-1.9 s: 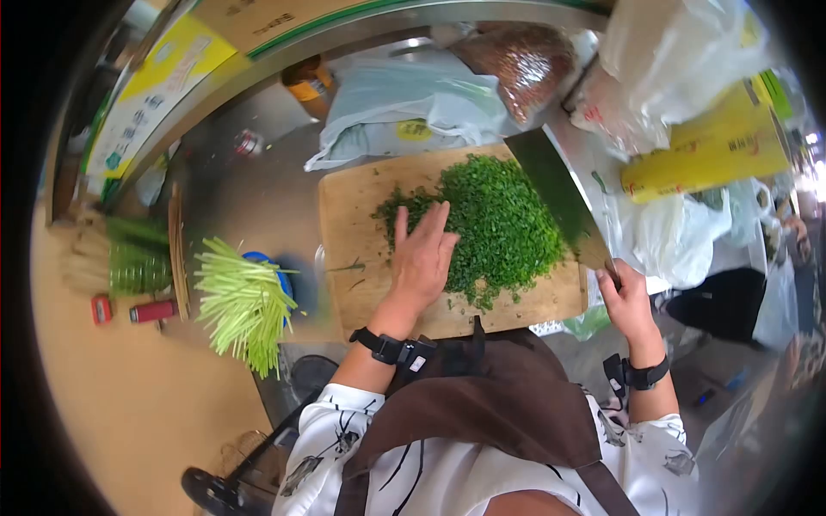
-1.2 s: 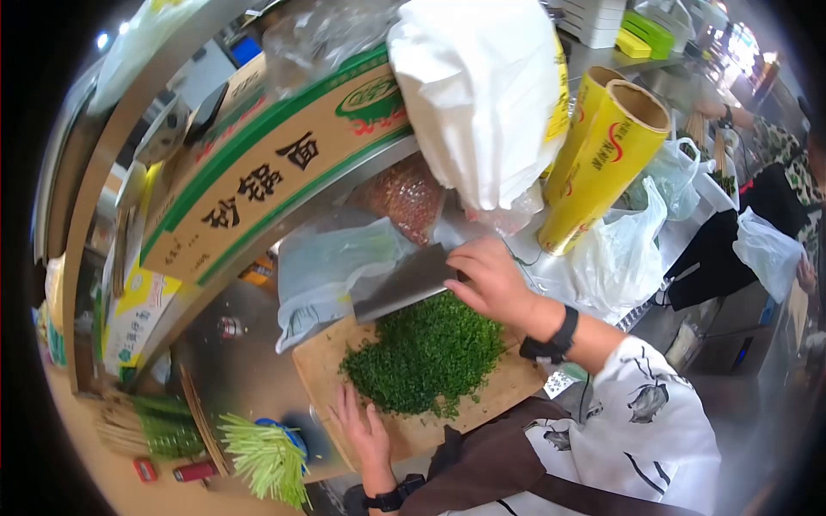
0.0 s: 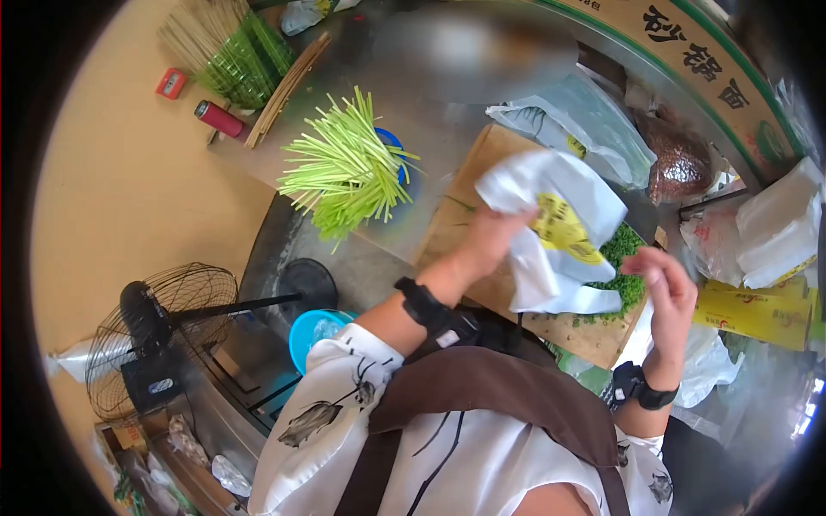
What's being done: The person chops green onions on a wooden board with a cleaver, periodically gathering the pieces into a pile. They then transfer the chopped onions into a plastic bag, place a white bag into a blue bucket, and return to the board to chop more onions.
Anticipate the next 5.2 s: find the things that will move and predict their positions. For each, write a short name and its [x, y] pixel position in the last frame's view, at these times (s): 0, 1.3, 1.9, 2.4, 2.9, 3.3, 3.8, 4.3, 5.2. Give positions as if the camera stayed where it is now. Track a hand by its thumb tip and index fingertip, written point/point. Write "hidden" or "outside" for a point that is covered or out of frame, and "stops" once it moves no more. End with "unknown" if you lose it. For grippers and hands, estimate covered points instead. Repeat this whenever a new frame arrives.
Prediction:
white plastic bag with yellow logo: [558, 230] [341, 316] [296, 461] [305, 477] [330, 484] [312, 480] [308, 476] [313, 475] [297, 452]
black pedestal fan: [155, 322] [155, 322] [155, 322] [155, 322] [151, 310] [152, 298] [157, 303] stops
left hand: [534, 211]/[539, 194] [275, 370]/[258, 343] [293, 470]/[281, 466] [301, 479]/[293, 483] [327, 484]/[319, 490] [310, 477]/[303, 484] [304, 476]/[296, 483] [302, 479]/[293, 485] [288, 462]/[285, 456]
right hand: [636, 271]/[636, 242] [348, 321]/[340, 302] [263, 349]/[273, 337] [237, 307]/[239, 292] [231, 292]/[228, 290] [231, 290]/[230, 287] [231, 303]/[229, 299] [293, 344]/[299, 332] [361, 285]/[363, 280]

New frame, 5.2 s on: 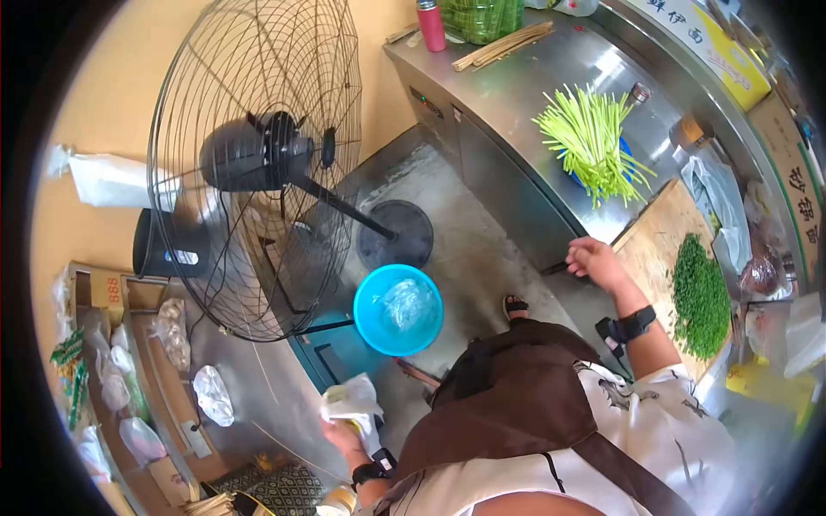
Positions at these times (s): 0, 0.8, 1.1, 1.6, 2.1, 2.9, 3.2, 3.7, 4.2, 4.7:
white plastic bag with yellow logo: [352, 404] [492, 320] [495, 320] [640, 241] [729, 247] [742, 195] [746, 184] [774, 234] [793, 259] [771, 238]
left hand: [336, 412]/[331, 404] [461, 299]/[480, 276] [475, 296]/[487, 283] [643, 194]/[646, 193] [722, 255]/[727, 239] [731, 181]/[724, 186] [728, 176]/[723, 180] [758, 230]/[757, 219] [766, 263]/[769, 251] [742, 198]/[741, 194]
right hand: [573, 249]/[569, 246] [553, 279]/[561, 259] [568, 261]/[579, 247] [648, 269]/[663, 235] [720, 260]/[708, 251] [707, 221]/[721, 212] [729, 240]/[733, 237] [761, 255]/[767, 250] [773, 267]/[773, 271] [788, 278]/[784, 279]

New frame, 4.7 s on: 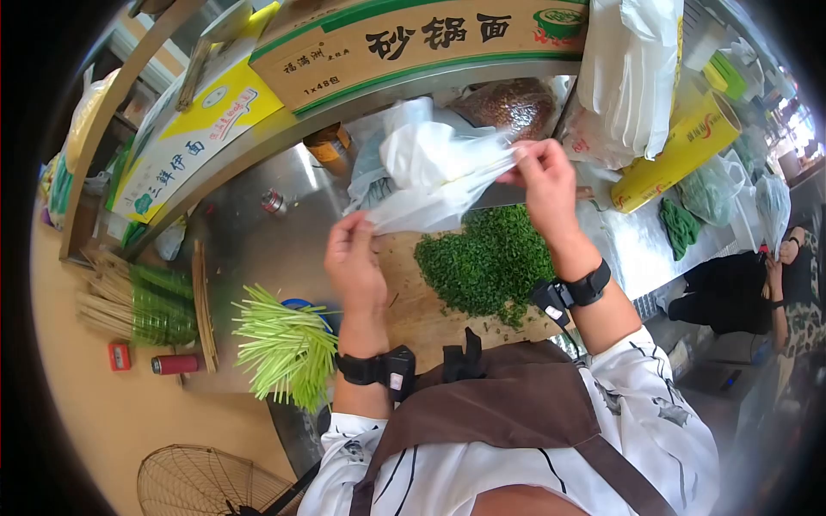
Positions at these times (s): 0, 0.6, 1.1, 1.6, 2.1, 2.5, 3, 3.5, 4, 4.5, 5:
steel cleaver with wooden handle: [506, 195] [506, 195] [506, 195] [506, 195] [506, 195] [506, 195] [506, 195] [499, 188] [562, 225] [593, 299] [539, 319]
white plastic bag with yellow logo: [439, 174] [433, 186] [427, 183] [382, 185] [397, 177] [413, 161] [389, 159] [377, 193] [377, 202] [392, 230] [396, 242]
left hand: [361, 221]/[359, 212] [429, 216]/[397, 173] [410, 208]/[396, 200] [329, 219]/[315, 221] [399, 204]/[384, 188] [369, 178]/[352, 191] [385, 195]/[352, 195] [369, 241]/[330, 236] [368, 255]/[327, 246] [385, 286]/[347, 278] [427, 294]/[389, 292]
right hand: [520, 147]/[519, 154] [438, 144]/[439, 156] [447, 158]/[446, 131] [438, 183]/[435, 168] [438, 188]/[429, 162] [467, 153]/[477, 135] [544, 187]/[537, 173] [564, 195]/[560, 178] [610, 287]/[619, 289] [604, 348]/[600, 361] [563, 344]/[566, 359]

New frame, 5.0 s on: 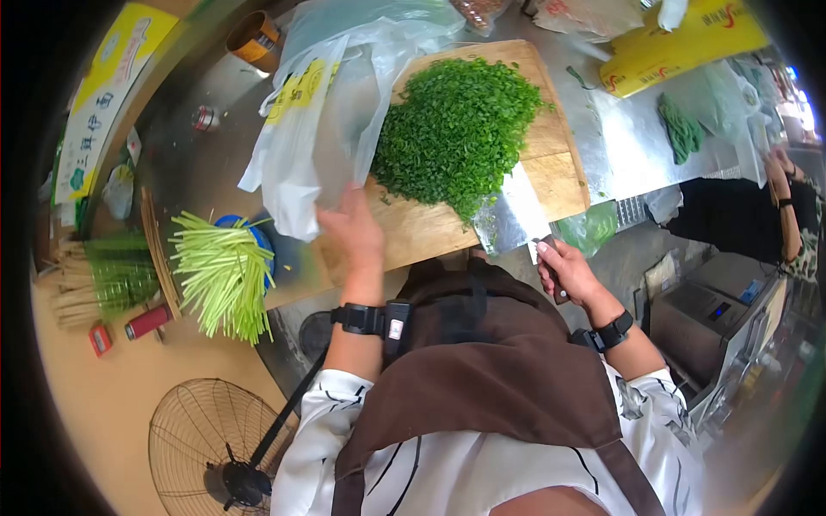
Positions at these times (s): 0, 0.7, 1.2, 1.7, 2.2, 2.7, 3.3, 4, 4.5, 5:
steel cleaver with wooden handle: [510, 210] [400, 196] [319, 181] [579, 122] [577, 118] [519, 144] [446, 184] [406, 127] [526, 82] [470, 155]
white plastic bag with yellow logo: [323, 126] [319, 151] [317, 145] [309, 147] stops
pile of chopped green onions: [454, 132] [398, 137] [438, 115] [438, 115] [438, 115] [438, 125] [383, 135] [383, 133] [383, 133] [392, 124]
left hand: [355, 183]/[315, 187] [349, 198]/[338, 192] [342, 206]/[336, 198] [455, 210]/[390, 179] [472, 173]/[400, 154] [496, 163]/[421, 138] [433, 148]/[377, 125] [325, 153]/[312, 135] [389, 196]/[369, 180] [434, 141]/[373, 138]
right hand: [539, 244]/[543, 263] [488, 217]/[504, 236] [451, 201]/[475, 217] [613, 200]/[611, 210] [614, 188]/[608, 196] [566, 214]/[568, 219] [508, 242]/[513, 246] [516, 211]/[520, 221] [578, 149]/[579, 162] [530, 208]/[540, 215]

